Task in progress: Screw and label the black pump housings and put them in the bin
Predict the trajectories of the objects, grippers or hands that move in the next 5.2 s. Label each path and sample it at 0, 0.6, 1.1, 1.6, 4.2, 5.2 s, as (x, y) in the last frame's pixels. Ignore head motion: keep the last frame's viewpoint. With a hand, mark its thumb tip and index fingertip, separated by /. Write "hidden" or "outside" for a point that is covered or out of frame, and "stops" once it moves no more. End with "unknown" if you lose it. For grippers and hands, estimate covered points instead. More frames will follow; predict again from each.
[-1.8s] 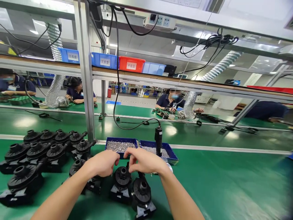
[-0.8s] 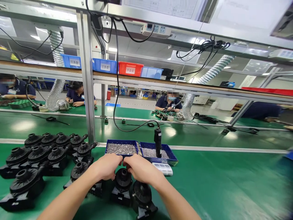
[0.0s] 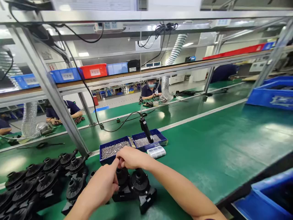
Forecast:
left hand: (111, 188)/(120, 172) (112, 188)/(120, 175) (116, 184)/(119, 171) (117, 167)/(115, 160) (99, 187)/(97, 181) (102, 159)/(101, 156)
right hand: (126, 164)/(120, 168) (127, 158)/(119, 160) (124, 155)/(116, 155) (121, 155)/(113, 154) (118, 154)/(118, 151) (109, 147)/(110, 148)

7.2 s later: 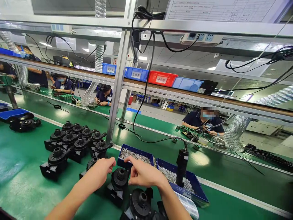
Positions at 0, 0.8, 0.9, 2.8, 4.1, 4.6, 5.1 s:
left hand: (108, 171)/(114, 171) (103, 175)/(116, 172) (104, 176)/(116, 172) unknown
right hand: (131, 186)/(124, 164) (127, 173)/(127, 163) (127, 170)/(127, 162) (131, 171)/(121, 157) (136, 161)/(137, 161) unknown

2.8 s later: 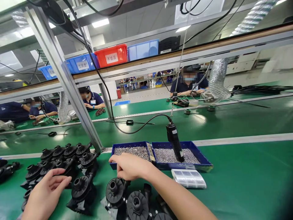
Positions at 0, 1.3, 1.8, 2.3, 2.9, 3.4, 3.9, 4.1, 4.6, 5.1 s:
right hand: (123, 174)/(110, 163) (132, 157)/(134, 156) unknown

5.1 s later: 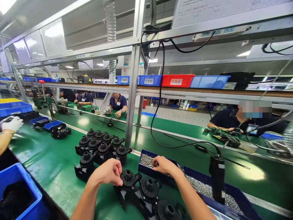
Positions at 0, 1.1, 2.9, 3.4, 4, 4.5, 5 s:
black pump housing: (127, 185) (130, 181) (121, 190) (130, 207) stops
black pump housing: (85, 165) (85, 165) (85, 165) (89, 161) (132, 176) (137, 170) (137, 174)
left hand: (123, 187)/(120, 174) (128, 187)/(129, 171) (120, 203)/(121, 183) (96, 150)/(89, 148) (133, 183)/(130, 172) (138, 174)/(139, 159) (140, 164)/(137, 160)
right hand: (154, 170)/(155, 168) (138, 169)/(137, 170) (138, 175)/(135, 173) (153, 168)/(154, 166) (152, 166)/(153, 166) (151, 157)/(153, 158) (138, 165)/(134, 164)

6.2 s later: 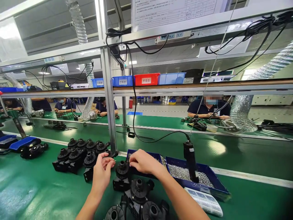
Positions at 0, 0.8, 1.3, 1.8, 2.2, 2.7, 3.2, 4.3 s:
black pump housing: (122, 175) (122, 175) (122, 175) (122, 175) (122, 175) (122, 175) (121, 172) (118, 185)
left hand: (113, 160)/(108, 156) (112, 165)/(116, 158) (117, 165)/(118, 157) (118, 167)/(121, 164) (119, 174)/(120, 176) (120, 177)/(119, 181) (125, 175)/(122, 162) (107, 157)/(106, 149)
right hand: (131, 164)/(129, 168) (134, 171)/(133, 174) (125, 165)/(124, 166) (123, 166)/(121, 166) (131, 157)/(126, 152) (130, 157)/(126, 151) (129, 154)/(125, 147) (135, 161)/(134, 158)

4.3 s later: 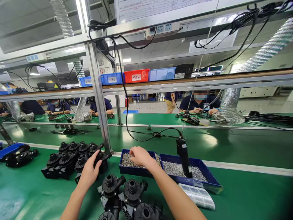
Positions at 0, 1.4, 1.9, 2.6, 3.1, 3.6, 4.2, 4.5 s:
black pump housing: (102, 160) hidden hidden (113, 161) (113, 161) (112, 162) (113, 160) (110, 160)
right hand: (130, 161)/(129, 158) (113, 169)/(113, 166) unknown

